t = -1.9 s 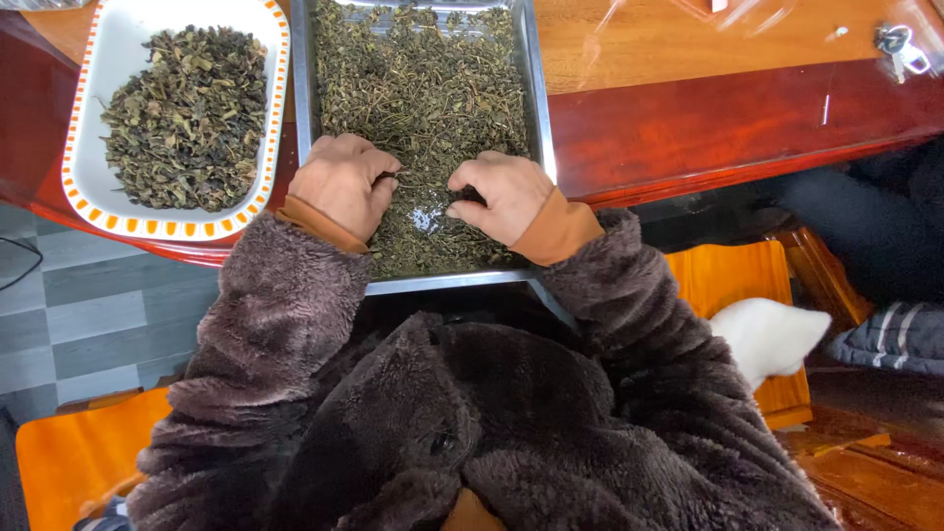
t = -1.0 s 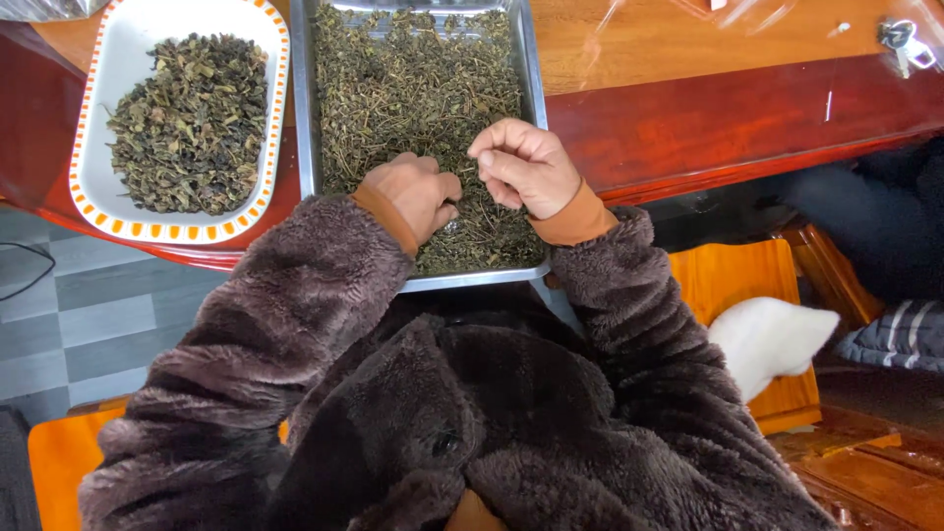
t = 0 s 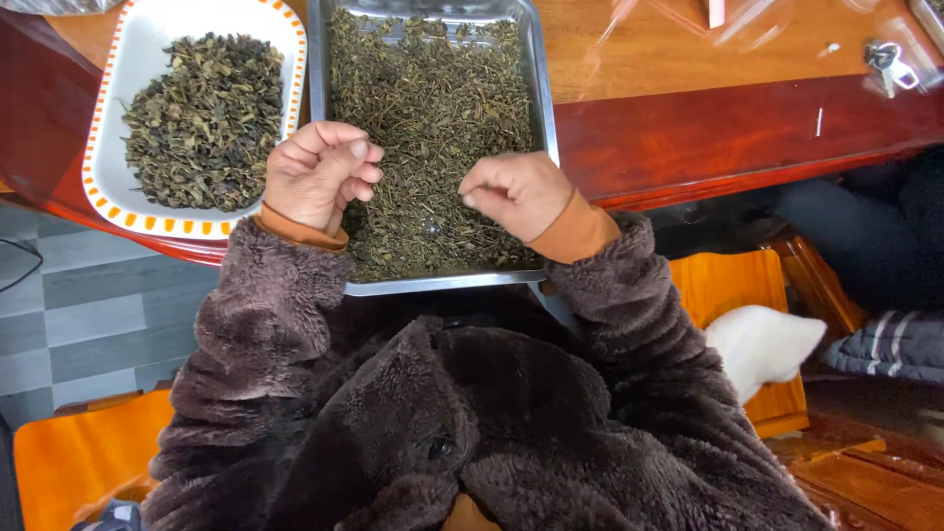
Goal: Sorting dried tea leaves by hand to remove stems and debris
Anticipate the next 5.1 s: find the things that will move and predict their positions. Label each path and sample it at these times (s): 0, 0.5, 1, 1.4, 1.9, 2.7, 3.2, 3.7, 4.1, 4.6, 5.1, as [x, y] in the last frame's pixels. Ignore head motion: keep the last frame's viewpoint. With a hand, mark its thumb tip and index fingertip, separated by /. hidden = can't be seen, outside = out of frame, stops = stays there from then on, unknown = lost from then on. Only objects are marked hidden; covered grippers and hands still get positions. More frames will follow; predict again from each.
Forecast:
left hand: [364, 145]/[362, 136] [375, 166]/[381, 146] [389, 169]/[395, 149] [391, 168]/[396, 148] [395, 171]/[399, 153] [403, 177]/[408, 162] [405, 181]/[412, 167] [441, 196]/[449, 191] [459, 226]/[459, 215] [457, 198]/[453, 207] [439, 180]/[437, 189]
right hand: [467, 192]/[460, 197] [457, 186]/[457, 192] [451, 200]/[452, 210] [448, 246]/[435, 243] [458, 208]/[459, 213] [489, 170]/[489, 175] [508, 194]/[498, 205] [491, 196]/[487, 201] [488, 197]/[482, 197] [518, 183]/[511, 180] [490, 198]/[491, 203]

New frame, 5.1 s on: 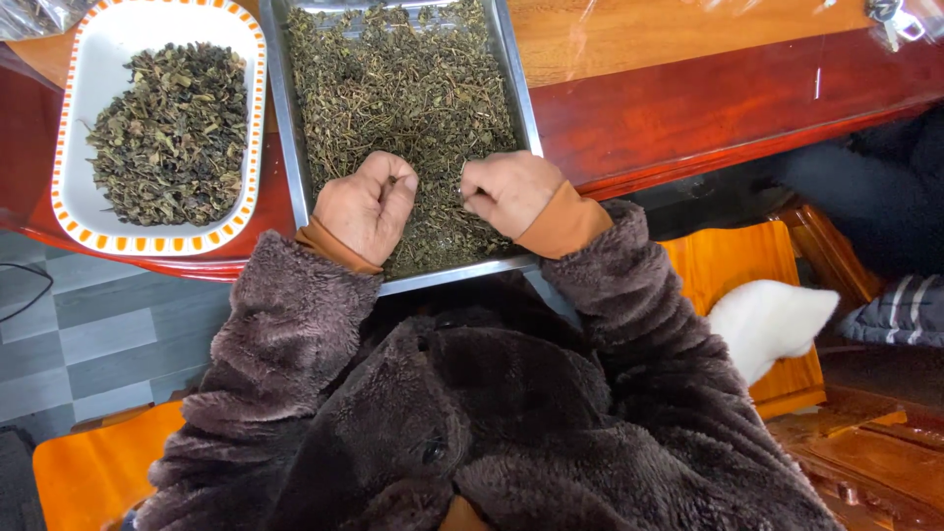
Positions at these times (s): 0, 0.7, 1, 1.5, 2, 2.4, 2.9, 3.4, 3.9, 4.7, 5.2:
left hand: [409, 180]/[409, 189] [386, 168]/[398, 180] [429, 201]/[428, 183] [410, 187]/[406, 186] [376, 177]/[391, 162] [357, 158]/[368, 153] [345, 175]/[347, 158] [383, 191]/[380, 178] [383, 191]/[381, 200] [404, 184]/[402, 178] [400, 163]/[408, 170]
right hand: [468, 193]/[468, 199] [461, 168]/[464, 194] [443, 174]/[444, 199] [474, 139]/[468, 139] [477, 199]/[482, 203] [452, 180]/[457, 185] [383, 215]/[372, 197] [415, 186]/[418, 196] [447, 156]/[455, 169] [460, 149]/[446, 140] [462, 109]/[440, 130]

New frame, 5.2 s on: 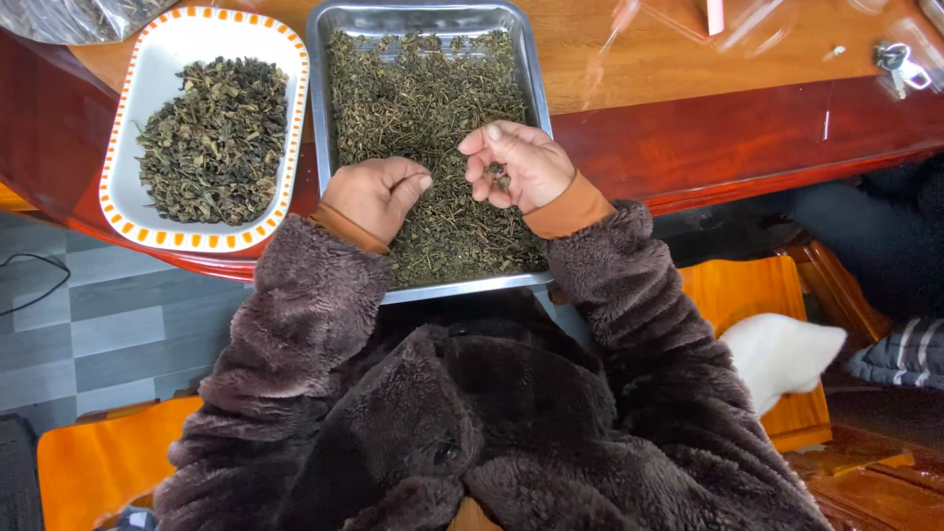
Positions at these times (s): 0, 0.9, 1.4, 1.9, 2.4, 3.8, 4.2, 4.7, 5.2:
small bunch of dried tea leaves: [497, 176] hidden hidden hidden hidden hidden hidden hidden [516, 202]
left hand: [425, 175]/[432, 182] [405, 163]/[406, 170] [407, 184]/[417, 173] [442, 224]/[449, 220] [433, 189]/[437, 198] [427, 176]/[425, 194] [425, 170]/[424, 194] [422, 167]/[420, 192] [421, 159]/[422, 169]
right hand: [488, 128]/[465, 146] [454, 201]/[448, 201] [454, 205]/[446, 207] [472, 202]/[469, 201] [483, 178]/[487, 198] [474, 191]/[469, 203] [466, 220]/[467, 228] [463, 186]/[464, 196] [493, 159]/[496, 176]

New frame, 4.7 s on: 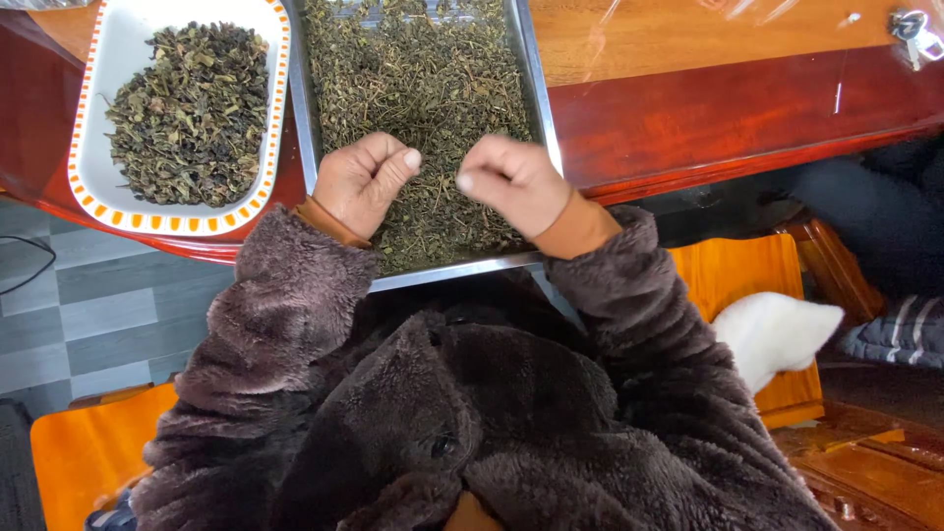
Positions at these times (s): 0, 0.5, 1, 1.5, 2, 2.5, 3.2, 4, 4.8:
left hand: [415, 148]/[413, 175] [413, 140]/[415, 151] [451, 199]/[455, 178] [418, 189]/[421, 193] [443, 212]/[439, 214] [447, 193]/[440, 208] [413, 153]/[418, 171] [357, 128]/[375, 114] [353, 126]/[367, 113]
right hand: [459, 169]/[460, 179] [490, 139]/[493, 158] [488, 155]/[478, 167] [486, 188]/[483, 191] [463, 208]/[468, 210] [481, 167]/[480, 179] [467, 162]/[462, 185] [463, 149]/[452, 141] [446, 119]/[450, 129]

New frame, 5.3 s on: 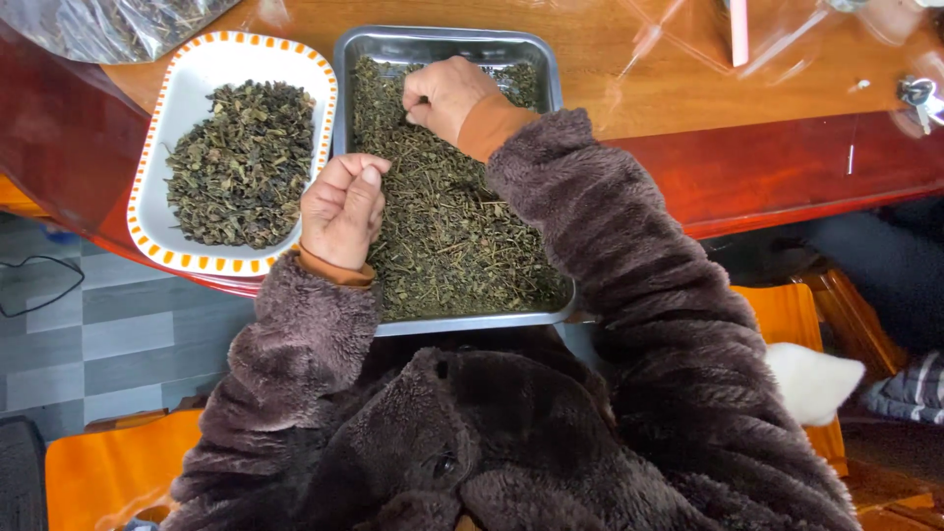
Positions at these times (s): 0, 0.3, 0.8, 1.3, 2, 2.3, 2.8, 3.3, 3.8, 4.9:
small bunch of dried tea leaves: hidden hidden [506, 162] [539, 210] hidden hidden hidden [559, 250] hidden hidden
left hand: [372, 170]/[386, 167] [369, 162]/[385, 158] [396, 182]/[376, 183] [405, 227]/[437, 223] [464, 259]/[466, 247] [429, 236]/[436, 226] [433, 235]/[441, 216] [491, 261]/[494, 254] [466, 240]/[465, 229] [481, 243]/[484, 250]
right hand: [407, 114]/[411, 114] [411, 114]/[415, 121] [487, 133]/[493, 147] [525, 189]/[507, 181] [521, 242]/[511, 245] [512, 247]/[511, 254] [501, 246]/[507, 249] [543, 212]/[537, 221] [534, 239]/[529, 228] [514, 259]/[513, 270]

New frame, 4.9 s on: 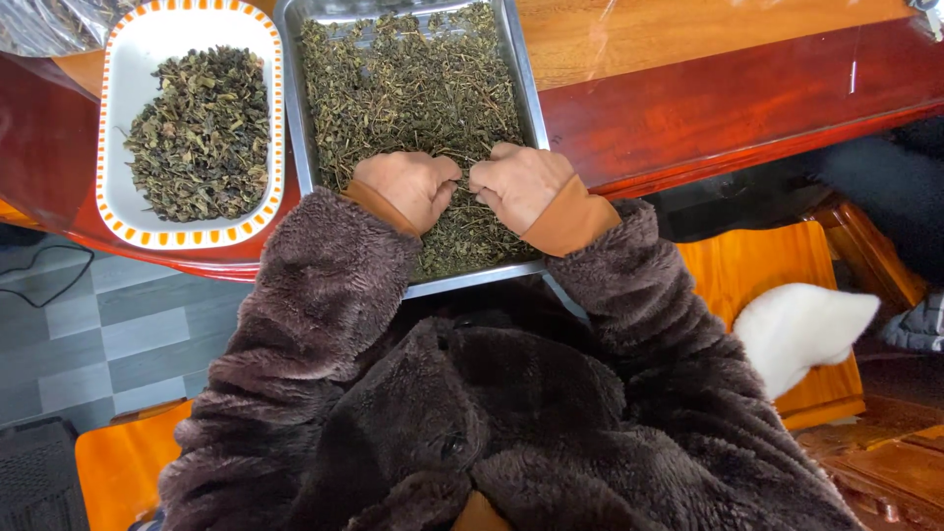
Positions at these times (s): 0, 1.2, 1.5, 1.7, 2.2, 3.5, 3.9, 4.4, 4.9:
small bunch of dried tea leaves: hidden hidden hidden hidden [498, 134] hidden hidden hidden [507, 182]
left hand: [448, 179]/[453, 186] [398, 127]/[408, 138] [337, 121]/[346, 130] [321, 125]/[336, 131] [330, 130]/[340, 133] [322, 118]/[351, 132] [308, 121]/[338, 140] [328, 130]/[348, 150] [377, 214]/[369, 212]
right hand: [484, 189]/[484, 200] [499, 99]/[485, 105] [478, 137]/[457, 139] [469, 141]/[456, 145] [473, 108]/[467, 114] [420, 165]/[391, 155] [455, 186]/[441, 157] [449, 192]/[437, 190] [484, 160]/[467, 146]

